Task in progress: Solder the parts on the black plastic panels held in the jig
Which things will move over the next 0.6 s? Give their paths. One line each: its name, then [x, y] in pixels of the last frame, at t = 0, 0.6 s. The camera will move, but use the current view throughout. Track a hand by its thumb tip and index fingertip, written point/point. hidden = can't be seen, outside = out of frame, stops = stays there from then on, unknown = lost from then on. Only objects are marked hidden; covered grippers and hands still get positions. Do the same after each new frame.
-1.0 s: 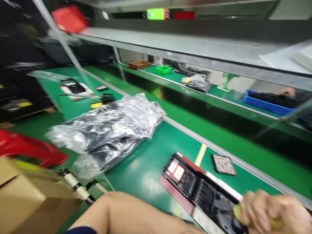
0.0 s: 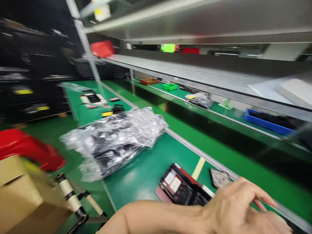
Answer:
left hand: [278, 223]/[272, 204] outside
right hand: [260, 214]/[230, 212] outside/[233, 229]

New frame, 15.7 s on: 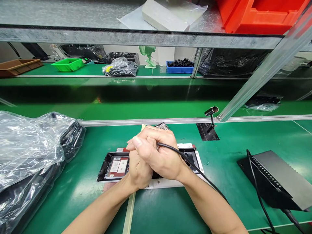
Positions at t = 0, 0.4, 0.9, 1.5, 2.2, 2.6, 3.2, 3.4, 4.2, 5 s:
right hand: [132, 141]/[132, 154] [133, 139]/[133, 153] [133, 139]/[138, 156] [133, 139]/[132, 153] [134, 141]/[134, 153] [134, 140]/[135, 153] [134, 140]/[139, 153] [134, 141]/[140, 153] [134, 141]/[135, 153] [133, 142]/[135, 153]

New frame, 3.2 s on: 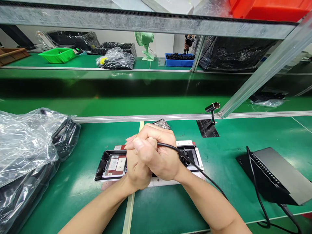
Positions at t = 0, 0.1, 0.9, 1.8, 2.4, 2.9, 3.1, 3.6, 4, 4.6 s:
left hand: [153, 140]/[150, 158] [154, 140]/[151, 158] [154, 141]/[146, 159] [163, 142]/[145, 158] [157, 143]/[144, 159] [154, 143]/[143, 158] [158, 143]/[143, 159] [158, 145]/[144, 160] stops
right hand: [131, 141]/[138, 154] [131, 141]/[139, 155] [132, 143]/[133, 155] [130, 143]/[133, 154] [132, 143]/[133, 155] [132, 143]/[131, 155] stops

